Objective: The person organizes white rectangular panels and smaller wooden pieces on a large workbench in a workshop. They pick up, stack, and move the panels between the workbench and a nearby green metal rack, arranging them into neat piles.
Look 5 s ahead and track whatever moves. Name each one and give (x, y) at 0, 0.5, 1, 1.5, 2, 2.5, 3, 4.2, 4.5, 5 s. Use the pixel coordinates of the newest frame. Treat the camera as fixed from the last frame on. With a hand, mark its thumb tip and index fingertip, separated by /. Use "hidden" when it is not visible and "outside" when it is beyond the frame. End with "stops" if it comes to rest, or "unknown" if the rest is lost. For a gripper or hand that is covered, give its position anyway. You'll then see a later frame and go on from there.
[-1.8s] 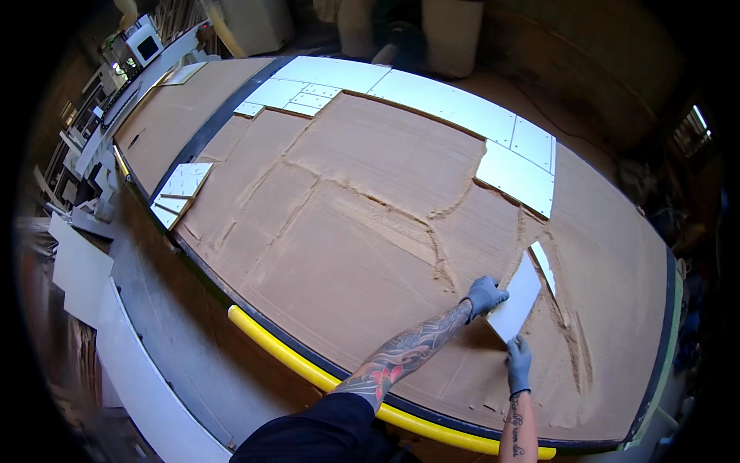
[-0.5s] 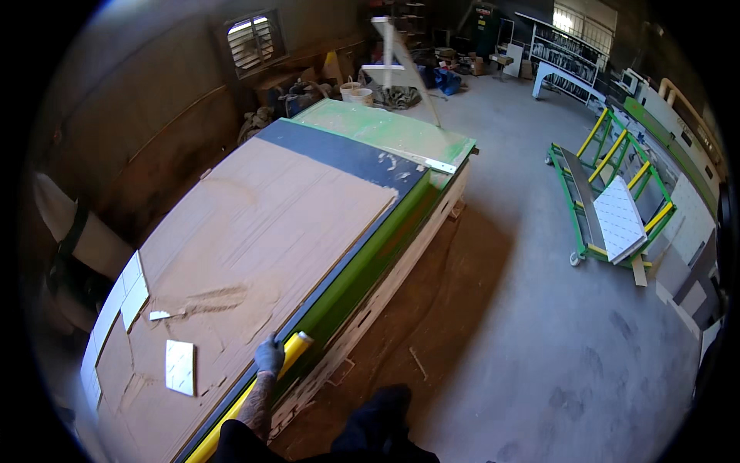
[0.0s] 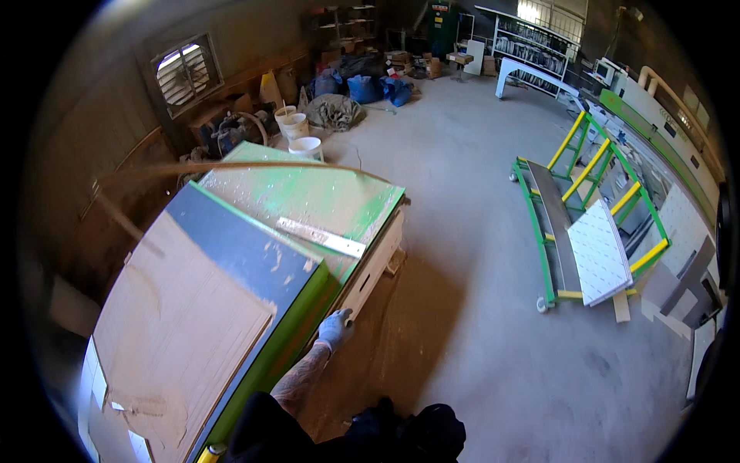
left hand: (355, 320)/(352, 309) (416, 241)/(410, 242) (422, 178)/(415, 182) (394, 128)/(389, 133) (376, 130)/(378, 136) (308, 97)/(306, 102) (310, 106)/(312, 110) (179, 164)/(181, 167) (185, 181)/(190, 183) (109, 248)/(111, 252)
right hand: (484, 457)/(480, 459) (535, 290)/(532, 294) (505, 166)/(503, 170) (451, 125)/(451, 127) (395, 88)/(395, 89) (359, 91)/(360, 92) (322, 88)/(322, 88) (176, 155)/(177, 156) (140, 183)/(141, 183) (117, 220)/(119, 219)

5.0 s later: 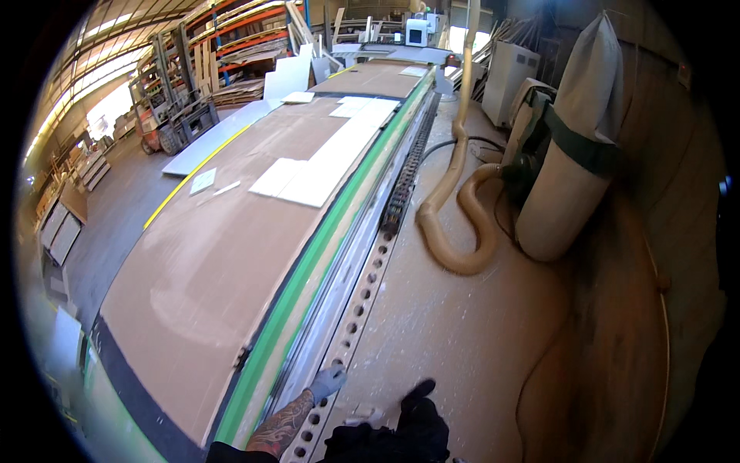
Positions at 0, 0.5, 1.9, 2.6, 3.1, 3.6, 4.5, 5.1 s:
left hand: (349, 375)/(346, 371) (380, 295)/(376, 299) (342, 170)/(334, 175) (335, 169)/(331, 178) (333, 169)/(337, 177) (334, 166)/(337, 173) (343, 182)/(336, 186) (331, 183)/(331, 182)
right hand: (460, 443)/(456, 447) (492, 284)/(493, 285) (370, 134)/(370, 134) (369, 128)/(371, 129) (352, 133)/(349, 131) (316, 156)/(311, 154) (359, 136)/(358, 134) (368, 131)/(366, 136)

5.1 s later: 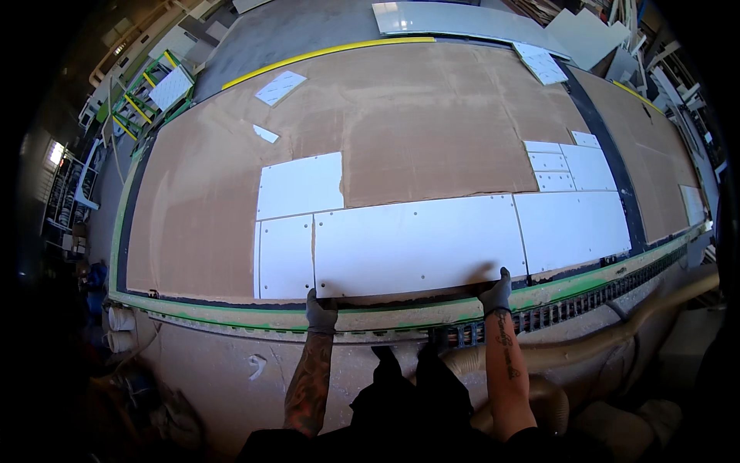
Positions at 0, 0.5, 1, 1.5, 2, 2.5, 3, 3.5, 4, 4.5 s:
long white drilled panel: (419, 245) (424, 241) (423, 219) (357, 252) (356, 259) (338, 259) stops
long white drilled panel: (573, 229) (573, 229) (573, 229) (573, 229) (573, 229) (573, 229) (586, 231) (604, 218) (592, 201) (511, 231)
left hand: (313, 287)/(320, 285) (317, 286)/(323, 282) (299, 248)/(297, 241) (251, 293)/(255, 296) (244, 302)/(250, 299) (337, 283)/(331, 272) (530, 237)/(522, 227) (522, 259)/(516, 253) (484, 281)/(482, 271) (414, 239)/(422, 251)
right hand: (506, 268)/(495, 268) (515, 255)/(506, 258) (531, 207)/(527, 211) (446, 274)/(442, 275) (417, 289)/(413, 298) (574, 273)/(569, 272) (574, 258)/(567, 258) (603, 226)/(592, 229) (610, 195)/(602, 193) (523, 260)/(516, 252)

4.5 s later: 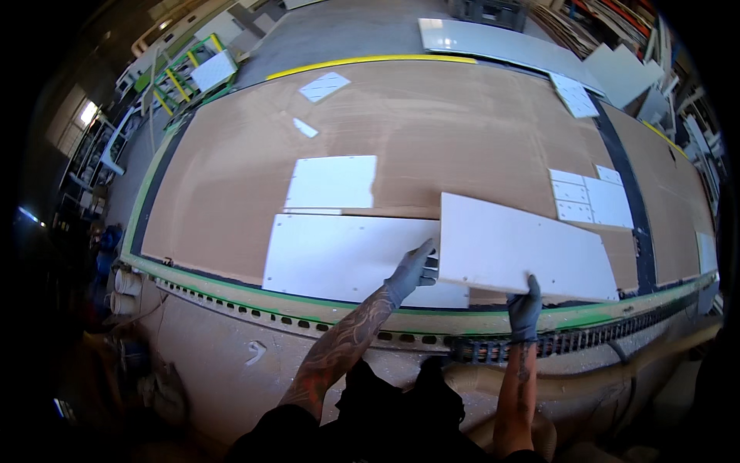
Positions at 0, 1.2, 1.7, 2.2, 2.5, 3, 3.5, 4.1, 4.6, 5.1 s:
long white drilled panel: (353, 257) hidden hidden hidden hidden (251, 214) stops
long white drilled panel: (526, 249) (352, 258) (365, 261) (333, 268) (260, 275) (207, 262) (218, 250) (215, 244) stops
left hand: (435, 245)/(440, 258) (276, 263)/(271, 265) (288, 255)/(289, 259) (259, 284)/(263, 289) (216, 323)/(222, 326) (193, 321)/(199, 322) (208, 313)/(215, 317) (261, 288)/(258, 279) (284, 275)/(284, 271) (286, 254)/(286, 248)
right hand: (534, 279)/(528, 272) (324, 290)/(324, 303) (368, 307)/(384, 295) (385, 297)/(378, 290) (307, 277)/(309, 272) (238, 244)/(244, 248) (269, 245)/(275, 241) (326, 282)/(339, 275) (324, 271)/(337, 267) (326, 253)/(334, 258)

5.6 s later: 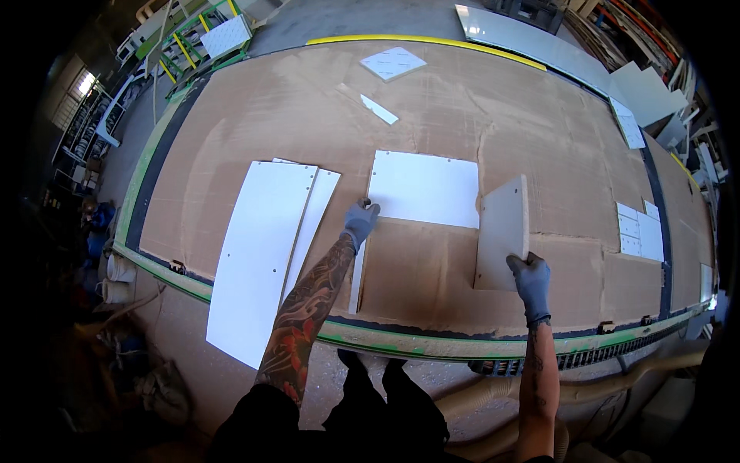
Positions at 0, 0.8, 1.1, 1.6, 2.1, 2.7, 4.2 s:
small white drilled panel: (502, 233) (504, 231) (510, 233) (566, 279) (559, 275) (560, 281) (261, 208)
small white drilled panel: (423, 189) (428, 186) (431, 178) (447, 200) (425, 231) (428, 235) (235, 309)
left hand: (378, 206)/(370, 203) (374, 195)/(371, 196) (385, 174)/(379, 178) (415, 209)/(415, 206) (384, 277)/(382, 257) (401, 237)/(381, 238) (212, 321)/(209, 310)
right hand: (512, 258)/(517, 263) (512, 258)/(516, 263) (520, 260)/(523, 265) (562, 308)/(560, 314) (551, 304)/(550, 307) (552, 303)/(549, 303) (270, 231)/(290, 242)

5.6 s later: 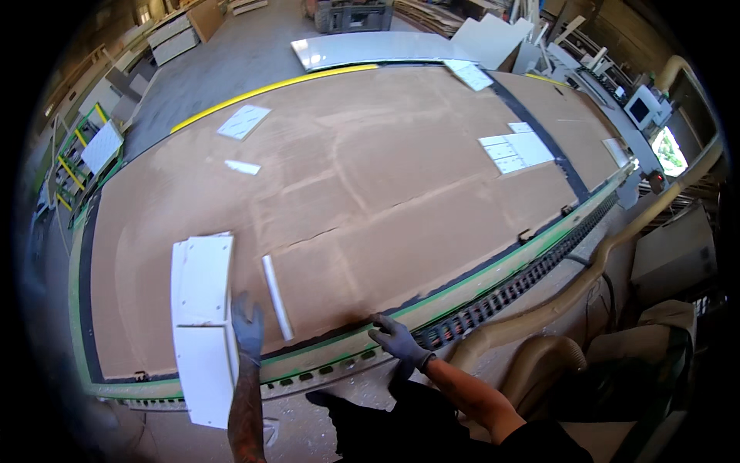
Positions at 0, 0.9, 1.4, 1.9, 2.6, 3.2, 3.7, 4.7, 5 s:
white rectangular panel: (531, 148) (531, 148) (529, 141) (534, 139) (537, 139) (547, 150) (547, 159) stops
left hand: (257, 306)/(245, 295) (483, 222)/(481, 207) (482, 221)/(479, 208) (481, 222)/(479, 209) stops
right hand: (371, 333)/(373, 316) (533, 190)/(530, 189) (527, 166)/(528, 162) (534, 167)/(531, 160) (519, 155)/(514, 143) (535, 180)/(531, 173) (550, 184)/(563, 185) (552, 182)/(554, 189) (559, 175)/(558, 181)

